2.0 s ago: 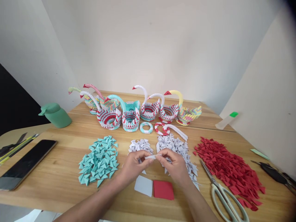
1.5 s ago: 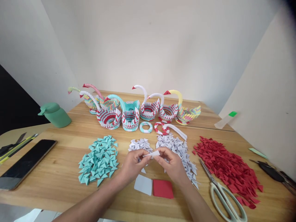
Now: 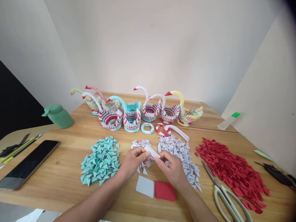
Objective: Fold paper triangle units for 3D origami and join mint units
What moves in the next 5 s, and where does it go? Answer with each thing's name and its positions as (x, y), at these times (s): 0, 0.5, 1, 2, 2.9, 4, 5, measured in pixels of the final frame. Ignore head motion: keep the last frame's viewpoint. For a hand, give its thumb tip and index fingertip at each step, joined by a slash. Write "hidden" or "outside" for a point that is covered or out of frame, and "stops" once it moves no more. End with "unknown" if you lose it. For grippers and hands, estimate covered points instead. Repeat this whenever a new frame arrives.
small white folded paper piece: (152, 152) (151, 155) (150, 155) (152, 154) (153, 156) (153, 157) (155, 161)
left hand: (151, 151)/(148, 159) (151, 153)/(146, 161) (148, 155)/(145, 164) (149, 155)/(151, 160) (149, 156)/(151, 158) (151, 161)/(151, 164) (153, 162)/(152, 171)
right hand: (156, 157)/(159, 164) (161, 156)/(157, 152) (152, 155)/(152, 157) (155, 154)/(152, 152) (157, 155)/(155, 158) (155, 156)/(154, 158) (157, 157)/(157, 161)

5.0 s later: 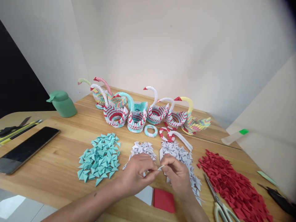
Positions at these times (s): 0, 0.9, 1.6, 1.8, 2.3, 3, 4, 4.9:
small white folded paper piece: (160, 168) (157, 166) (157, 163) (156, 157) (154, 156) (153, 153) (153, 156) (155, 158)
left hand: (158, 169)/(156, 178) (155, 167)/(152, 176) (158, 160)/(155, 163) (155, 156)/(153, 158) (155, 157)/(153, 155) (153, 152)/(151, 151) (152, 156)/(149, 164) (152, 160)/(151, 169)
right hand: (163, 164)/(162, 168) (161, 162)/(159, 168) (161, 160)/(158, 157) (160, 159)/(157, 152) (159, 161)/(155, 149) (160, 161)/(155, 150) (164, 160)/(154, 160) (159, 158)/(160, 163)

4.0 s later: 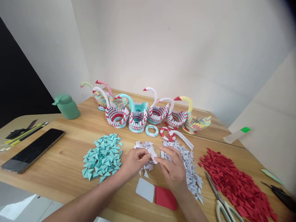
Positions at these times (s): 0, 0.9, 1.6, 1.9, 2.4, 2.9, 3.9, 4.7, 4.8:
small white folded paper piece: (153, 155) (155, 156) (156, 154) (156, 161) (153, 160) (150, 159) (152, 161) (154, 162) (154, 162)
left hand: (153, 154)/(149, 163) (152, 158)/(151, 167) (155, 158)/(152, 162) (156, 160)/(152, 164) (154, 157)/(153, 160) (155, 154)/(151, 158) (154, 154)/(153, 159) (157, 157)/(153, 161) (157, 157)/(153, 161)
right hand: (164, 158)/(155, 158) (160, 156)/(160, 161) (157, 159)/(156, 151) (158, 157)/(156, 157) (158, 158)/(156, 158) (160, 161)/(151, 158) (161, 160)/(152, 159) (156, 158)/(156, 165) (157, 158)/(157, 166)

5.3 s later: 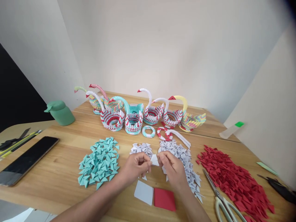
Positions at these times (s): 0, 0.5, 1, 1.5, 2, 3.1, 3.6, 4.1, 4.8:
small white folded paper piece: (154, 160) (152, 155) (152, 156) (154, 160) (154, 161) (152, 162) (151, 161) (149, 163) (151, 159)
left hand: (153, 162)/(149, 166) (153, 156)/(149, 163) (153, 157)/(148, 162) (152, 163)/(151, 171) (150, 161)/(150, 172) (153, 158)/(153, 163) (152, 159)/(153, 163) (150, 157)/(148, 163) (150, 154)/(148, 160)
right hand: (161, 154)/(158, 162) (155, 157)/(157, 163) (155, 157)/(155, 161) (156, 156)/(159, 165) (154, 157)/(154, 156) (155, 158)/(153, 159) (156, 159)/(154, 161) (157, 160)/(150, 161) (159, 158)/(152, 153)

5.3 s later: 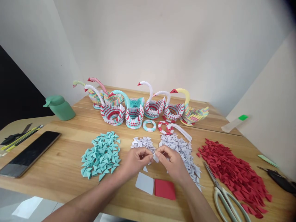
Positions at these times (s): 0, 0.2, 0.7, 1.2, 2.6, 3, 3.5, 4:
small white folded paper piece: (155, 158) (155, 157) (154, 153) (156, 155) (155, 150) (155, 150) (154, 148) (155, 150)
left hand: (152, 156)/(153, 160) (152, 160)/(153, 165) (152, 156)/(151, 162) (153, 156)/(152, 161) (152, 150)/(150, 157) (156, 155)/(154, 158) (152, 151)/(151, 158) (152, 152)/(152, 160)
right hand: (157, 152)/(157, 157) (155, 153)/(156, 158) (157, 152)/(158, 156) (157, 151)/(160, 157) (162, 147)/(156, 151) (158, 151)/(157, 157) (157, 151)/(155, 150) (163, 148)/(157, 147)

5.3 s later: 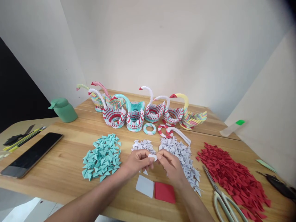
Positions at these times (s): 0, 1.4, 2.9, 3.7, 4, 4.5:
left hand: (157, 158)/(151, 163) (154, 156)/(151, 162) (154, 155)/(148, 162) (155, 158)/(151, 163) (155, 157)/(151, 163) (157, 163)/(157, 165)
right hand: (158, 154)/(158, 162) (155, 155)/(154, 158) (157, 157)/(151, 160) (155, 156)/(154, 154) (156, 155)/(153, 151) (158, 154)/(160, 161)

